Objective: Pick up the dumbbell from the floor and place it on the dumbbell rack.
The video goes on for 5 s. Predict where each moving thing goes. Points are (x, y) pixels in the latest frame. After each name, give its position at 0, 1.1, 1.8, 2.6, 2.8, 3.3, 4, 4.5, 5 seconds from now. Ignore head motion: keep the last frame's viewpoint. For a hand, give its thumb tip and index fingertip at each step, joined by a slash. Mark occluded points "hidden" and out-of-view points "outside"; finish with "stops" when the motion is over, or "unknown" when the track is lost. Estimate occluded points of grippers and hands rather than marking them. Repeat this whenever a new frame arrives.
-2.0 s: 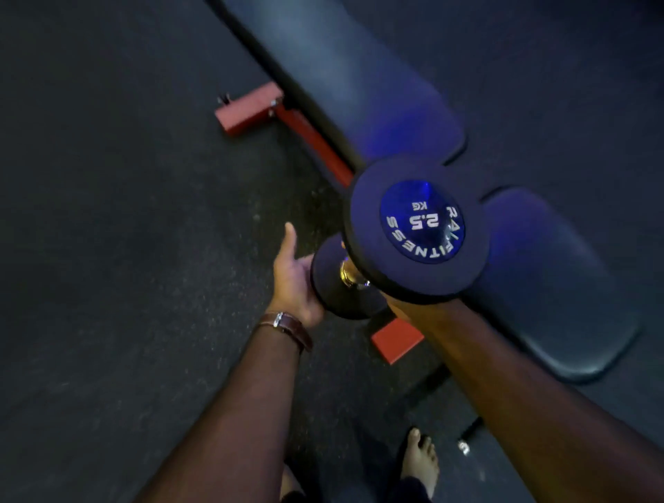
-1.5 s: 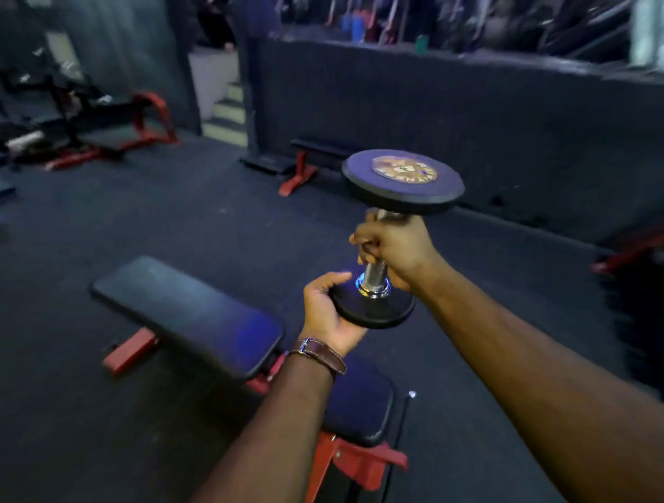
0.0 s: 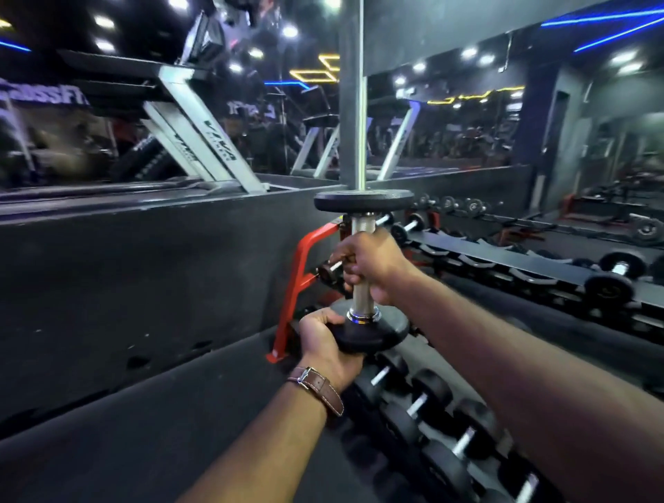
small black 2.5 kg dumbbell: (363, 270) (378, 214) (438, 228) (438, 231) (438, 232) (438, 232) hidden hidden hidden
left hand: (344, 316)/(362, 303) (359, 223)/(364, 225) (426, 229)/(428, 228) (425, 228)/(426, 233) (417, 205)/(426, 215) (374, 191)/(400, 197) (319, 228)/(343, 244) (212, 369)/outside unknown
right hand: (335, 256)/(348, 260) (367, 204)/(365, 202) (432, 225)/(433, 222) (431, 215)/(437, 227) (435, 204)/(444, 214) (390, 195)/(417, 200) (269, 241)/(307, 268) outside unknown

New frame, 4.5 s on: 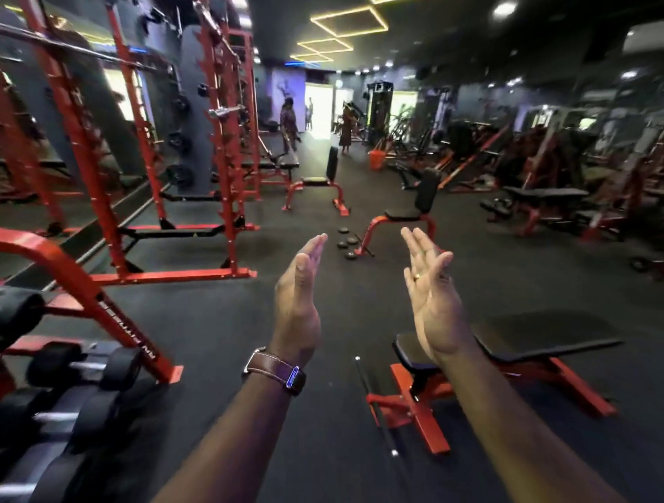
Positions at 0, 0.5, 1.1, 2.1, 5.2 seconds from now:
thick black dumbbell with chrome handle: (353, 248) (353, 248) (353, 248) (353, 248) (323, 146)
left hand: (305, 254)/(326, 234) (297, 160)/(313, 164) (328, 141)/(335, 142) (347, 152)/(350, 156) (329, 151)/(327, 150)
right hand: (436, 254)/(405, 228) (357, 168)/(358, 168) (362, 141)/(362, 142) (365, 153)/(365, 157) (326, 142)/(329, 139)

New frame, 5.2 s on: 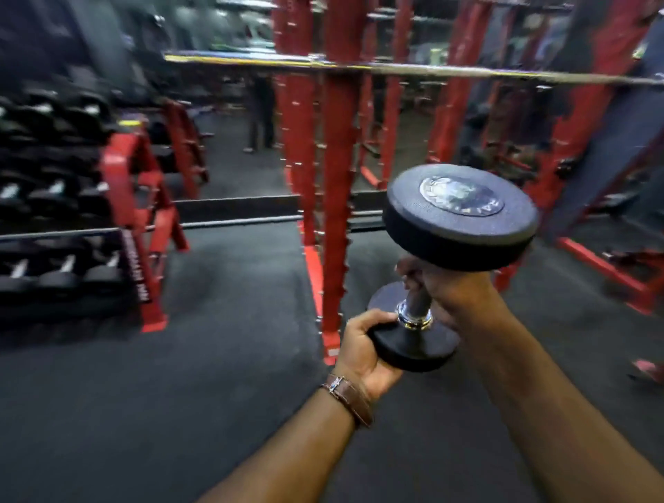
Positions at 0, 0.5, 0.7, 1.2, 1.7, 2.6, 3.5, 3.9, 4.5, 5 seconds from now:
thick black dumbbell with chrome handle: (431, 275) (19, 185) outside outside outside outside outside outside outside hidden
left hand: (400, 319)/(419, 309) outside/(29, 227) outside outside outside outside outside outside outside outside
right hand: (389, 263)/(396, 263) outside outside outside outside outside outside outside outside outside

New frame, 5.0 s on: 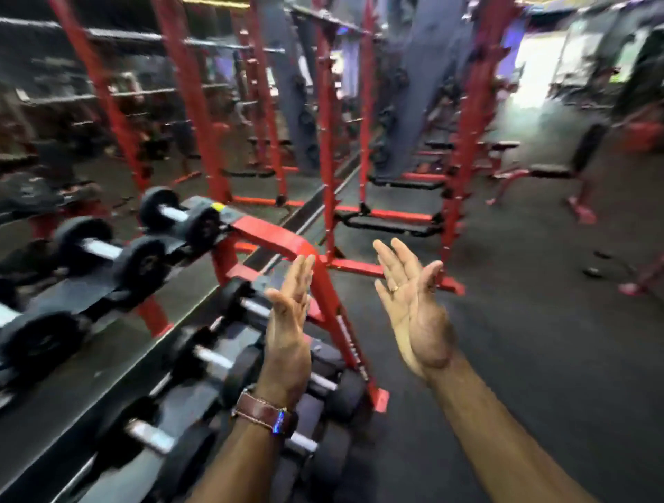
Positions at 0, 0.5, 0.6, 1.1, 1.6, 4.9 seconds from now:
thick black dumbbell with chrome handle: (598, 263) (598, 263) (598, 263) (598, 263) (598, 263) outside
left hand: (281, 292)/(311, 252) outside outside outside outside outside
right hand: (425, 262)/(385, 238) outside outside outside outside outside

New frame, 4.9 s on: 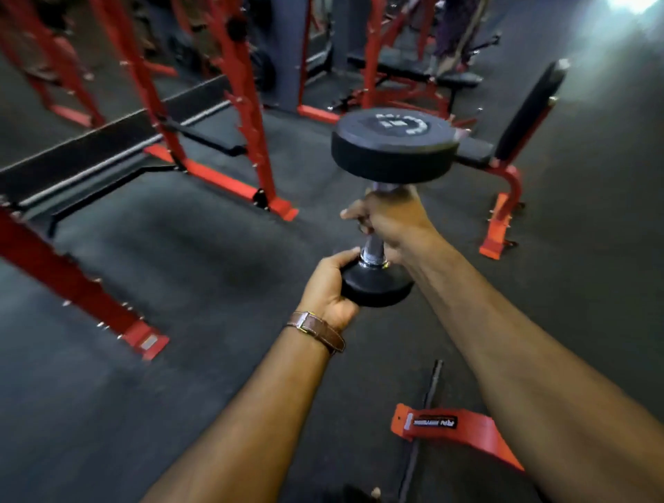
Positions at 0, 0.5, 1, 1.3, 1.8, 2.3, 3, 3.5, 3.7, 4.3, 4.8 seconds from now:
thick black dumbbell with chrome handle: (382, 216) outside outside hidden hidden hidden hidden hidden hidden hidden hidden
left hand: (343, 252)/(354, 246) outside unknown
right hand: (315, 203)/(323, 199) outside unknown

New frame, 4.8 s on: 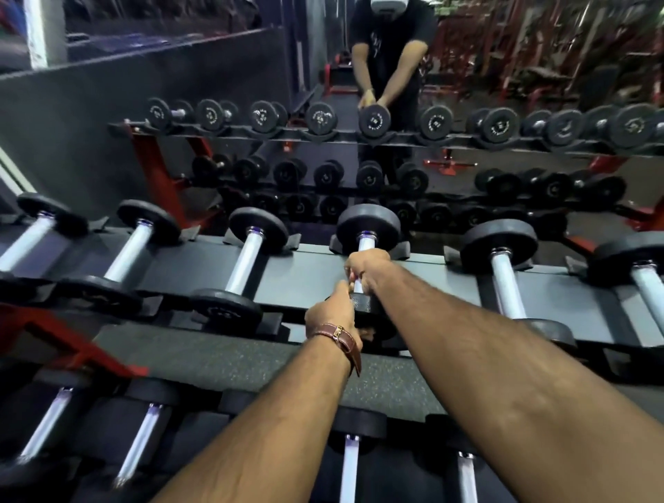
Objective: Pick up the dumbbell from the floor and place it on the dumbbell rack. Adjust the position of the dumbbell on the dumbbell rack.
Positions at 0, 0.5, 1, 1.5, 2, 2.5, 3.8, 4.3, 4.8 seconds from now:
left hand: (349, 282)/(352, 295) (326, 291)/(353, 311) outside/(285, 420) unknown
right hand: (352, 274)/(351, 271) (390, 271)/(410, 248) outside/(556, 407) unknown

